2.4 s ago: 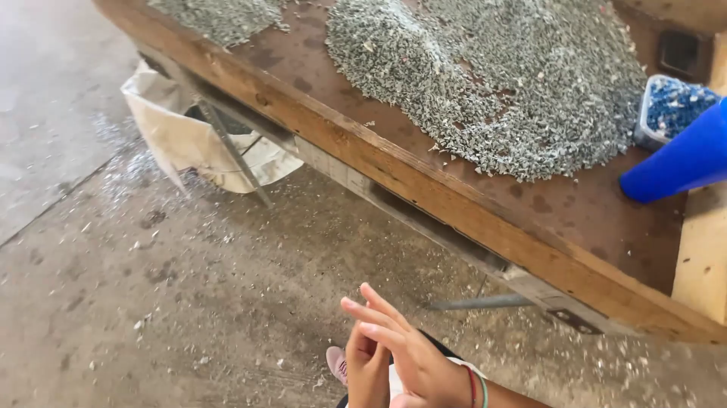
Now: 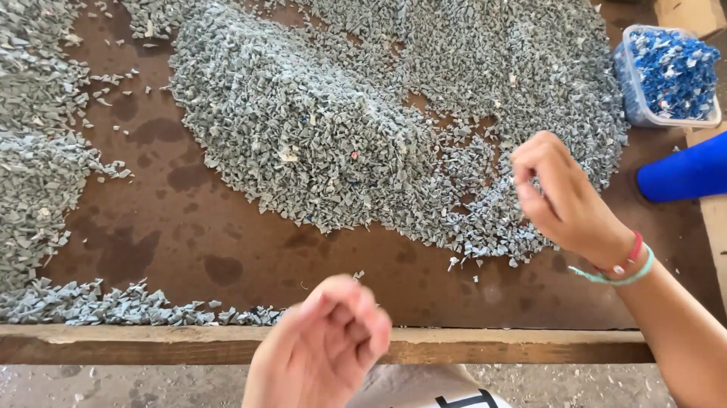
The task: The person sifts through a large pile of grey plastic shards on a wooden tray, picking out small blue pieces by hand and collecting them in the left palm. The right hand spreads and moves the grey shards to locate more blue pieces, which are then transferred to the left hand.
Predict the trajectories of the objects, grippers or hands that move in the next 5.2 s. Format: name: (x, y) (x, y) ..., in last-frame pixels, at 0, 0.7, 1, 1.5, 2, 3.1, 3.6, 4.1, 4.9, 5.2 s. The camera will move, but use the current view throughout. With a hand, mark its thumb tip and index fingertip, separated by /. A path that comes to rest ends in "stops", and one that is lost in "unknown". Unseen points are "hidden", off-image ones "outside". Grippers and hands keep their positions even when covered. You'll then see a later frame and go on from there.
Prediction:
small blue plastic shard: hidden hidden (464, 183) (388, 312) (240, 261) (254, 278) (248, 273) (242, 272) (240, 275) (236, 279)
pile of grey plastic shards: (375, 130) (375, 130) (375, 130) (375, 130) (373, 131) (373, 140) (363, 144) stops
left hand: (330, 302)/(366, 309) (351, 249)/(363, 238) (349, 249)/(359, 239) (393, 248)/(438, 239) (214, 213)/(234, 179) (229, 235)/(234, 209) (220, 233)/(222, 207) (214, 232)/(215, 211) (207, 236)/(208, 220) (203, 238)/(205, 222)
right hand: (523, 182)/(522, 187) (473, 189)/(470, 185) (472, 184)/(475, 182) (429, 314)/(413, 302) (422, 275)/(393, 204) (466, 261)/(437, 181) (418, 240)/(390, 198) (407, 183)/(396, 179) (397, 162)/(400, 161) (403, 160)/(403, 161)

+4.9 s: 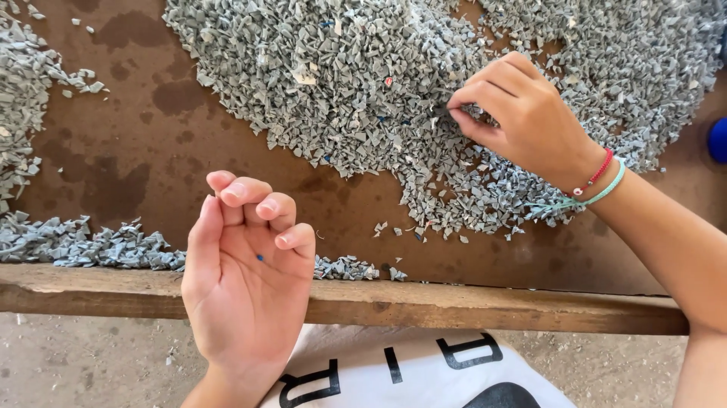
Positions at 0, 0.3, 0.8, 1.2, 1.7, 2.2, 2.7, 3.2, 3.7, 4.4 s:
small blue plastic shard: (260, 257) (256, 262) (253, 265) (255, 265) (260, 265) (258, 272) (257, 273) (388, 284) (300, 261) (273, 258)
small blue plastic shard: hidden hidden hidden hidden hidden hidden (435, 159) (424, 242) (379, 194) (387, 192)
pile of grey plastic shards: (411, 82) (411, 82) (411, 82) (411, 82) (414, 88) (416, 94) (416, 101) stops
left hand: (216, 205)/(216, 185) (211, 208)/(211, 188) (208, 212)/(206, 190) (207, 212)/(206, 193) (213, 213)/(212, 198) (209, 218)/(210, 210) (213, 218)/(217, 214) (378, 216)/(430, 187) (276, 196)/(310, 144) (228, 200)/(262, 149)
right hand: (452, 109)/(459, 108) (464, 108)/(462, 108) (478, 108)/(452, 105) (477, 124)/(466, 115) (478, 276)/(431, 199) (454, 277)/(406, 202) (440, 165)/(442, 155) (438, 250)/(449, 243) (455, 196)/(454, 190) (409, 194)/(393, 185)

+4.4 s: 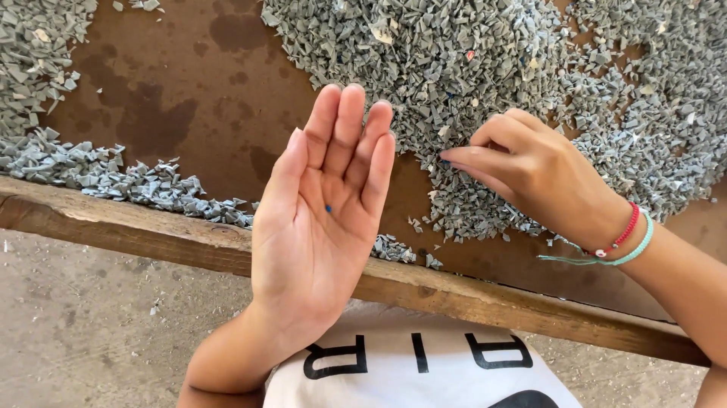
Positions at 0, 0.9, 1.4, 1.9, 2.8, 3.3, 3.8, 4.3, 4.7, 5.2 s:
small blue plastic shard: (328, 209) (437, 243) (242, 184) (237, 188) (238, 197) (293, 218) (452, 264) (282, 198) (289, 202) (340, 218)
small blue plastic shard: (446, 162) (455, 209) (232, 141) (223, 143) (217, 153) (278, 175) (464, 230) (268, 156) (277, 160) (334, 181)
small blue plastic shard: hidden hidden hidden hidden (355, 138) (438, 155) (468, 244) (291, 161) (300, 166) (354, 186)
pile of grey plastic shards: (488, 74) (488, 74) (488, 74) (486, 69) (490, 57) stops
left hand: (296, 137)/(336, 89) (448, 170)/(496, 140) (199, 110)/(210, 40) (182, 116)/(201, 51) (179, 124)/(236, 65) (278, 140)/(319, 87) (466, 187)/(522, 177) (236, 125)/(277, 66) (245, 128)/(293, 70) (325, 141)/(375, 94)
right hand: (463, 170)/(450, 158) (531, 239)/(496, 203) (593, 179)/(580, 140) (429, 267)/(386, 171) (359, 132)/(358, 125) (449, 148)/(444, 163) (511, 249)/(542, 242) (458, 106)/(459, 96) (453, 95)/(456, 95) (513, 128)/(517, 118)

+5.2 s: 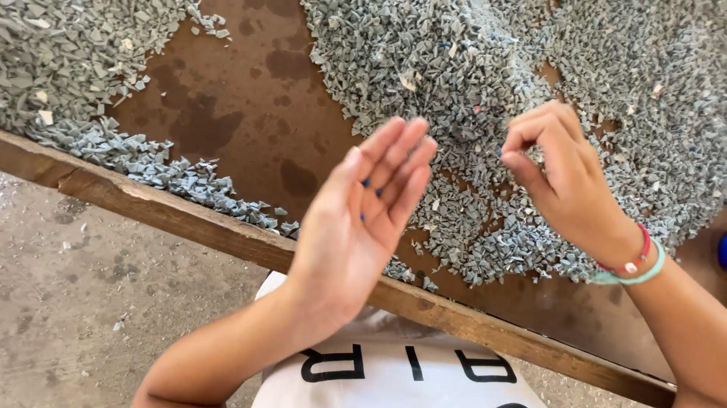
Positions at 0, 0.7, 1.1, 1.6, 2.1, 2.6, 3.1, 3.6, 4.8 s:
small blue plastic shard: (362, 216) (340, 217) (271, 174) (247, 169) (251, 169) (256, 174) (269, 178) (384, 220) (314, 197)
small blue plastic shard: (366, 182) (342, 183) (266, 138) (238, 132) (244, 132) (249, 137) (263, 142) (391, 186) (312, 161)
small blue plastic shard: (378, 192) (355, 189) (283, 144) (255, 139) (260, 138) (267, 143) (279, 148) (402, 195) (328, 168)
left hand: (362, 151)/(404, 121) (328, 153)/(363, 117) (245, 102)/(274, 54) (207, 104)/(230, 55) (212, 104)/(246, 59) (219, 108)/(252, 62) (234, 113)/(265, 68) (383, 153)/(424, 125) (294, 132)/(330, 89)
right hand: (509, 162)/(511, 157) (469, 165)/(454, 153) (398, 277)/(361, 186) (444, 278)/(413, 215) (395, 165)/(385, 161) (399, 165)/(397, 169) (397, 173)/(394, 173) (419, 186)/(449, 184) (484, 182)/(480, 183)

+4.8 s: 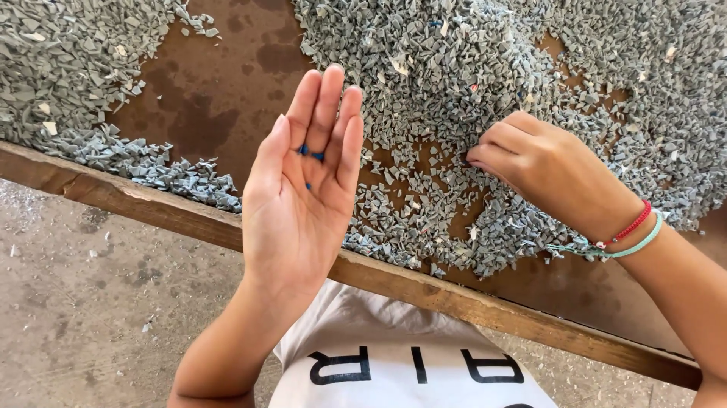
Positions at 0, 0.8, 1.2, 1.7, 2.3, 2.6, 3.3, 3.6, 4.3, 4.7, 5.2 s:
small blue plastic shard: (308, 186) (355, 202) (355, 198) (353, 207) (431, 249) (353, 220) (127, 138) (130, 132) (126, 136) (125, 138) (162, 135)
small blue plastic shard: (303, 150) (358, 167) (355, 163) (354, 171) (440, 219) (313, 162) (105, 100) (114, 94) (107, 98) (106, 99) (149, 95)
small blue plastic shard: (319, 156) (372, 176) (370, 171) (367, 179) (450, 230) (327, 167) (127, 101) (132, 99) (127, 103) (124, 103) (165, 102)
pile of grey plastic shards: (488, 96) (488, 96) (488, 96) (488, 96) (488, 96) (488, 96) (470, 79) stops
left hand: (281, 121)/(316, 75) (345, 135)/(389, 102) (343, 132)/(387, 99) (347, 142)/(387, 108) (439, 184)/(484, 167) (301, 126)/(335, 91) (59, 75)/(78, 17) (71, 69)/(97, 17) (67, 76)/(96, 24) (62, 77)/(89, 24) (125, 58)/(162, 8)
right hand: (486, 161)/(482, 163) (478, 175)/(479, 160) (482, 161)/(478, 162) (480, 162)/(487, 155) (485, 229)/(459, 220) (437, 163)/(425, 137) (348, 250)/(305, 161) (334, 102)/(327, 70) (341, 81)/(328, 61) (329, 96)/(324, 80) (319, 76)/(324, 69)

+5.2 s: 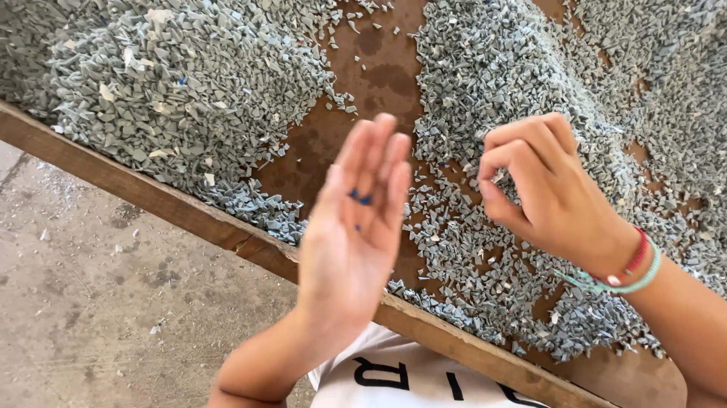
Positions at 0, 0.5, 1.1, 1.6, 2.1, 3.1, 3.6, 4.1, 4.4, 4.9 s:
small blue plastic shard: (358, 228) (385, 239) (362, 235) (381, 241) (458, 272) (405, 254) (456, 281) (453, 277) (415, 258) (288, 200)
small blue plastic shard: (353, 194) (385, 206) (358, 202) (380, 208) (465, 242) (404, 219) (465, 249) (462, 245) (421, 226) (280, 162)
small blue plastic shard: (366, 201) (399, 214) (372, 209) (394, 215) (402, 219) (418, 227) (474, 259) (471, 256) (432, 233) (297, 167)
left hand: (349, 167)/(376, 124) (374, 177)/(412, 140) (338, 178)/(374, 134) (363, 183)/(402, 142) (464, 213)/(504, 190) (389, 194)/(429, 157) (459, 219)/(495, 200) (458, 217)/(498, 195) (415, 191)/(452, 161) (257, 139)/(282, 90)
right hand: (476, 182)/(483, 178) (460, 180)/(471, 171) (443, 171)/(452, 166) (531, 148)/(537, 163) (498, 268)/(494, 258) (485, 196)/(498, 193) (499, 249)/(495, 240) (491, 257)/(488, 250) (573, 194)/(546, 180) (375, 233)/(376, 135)

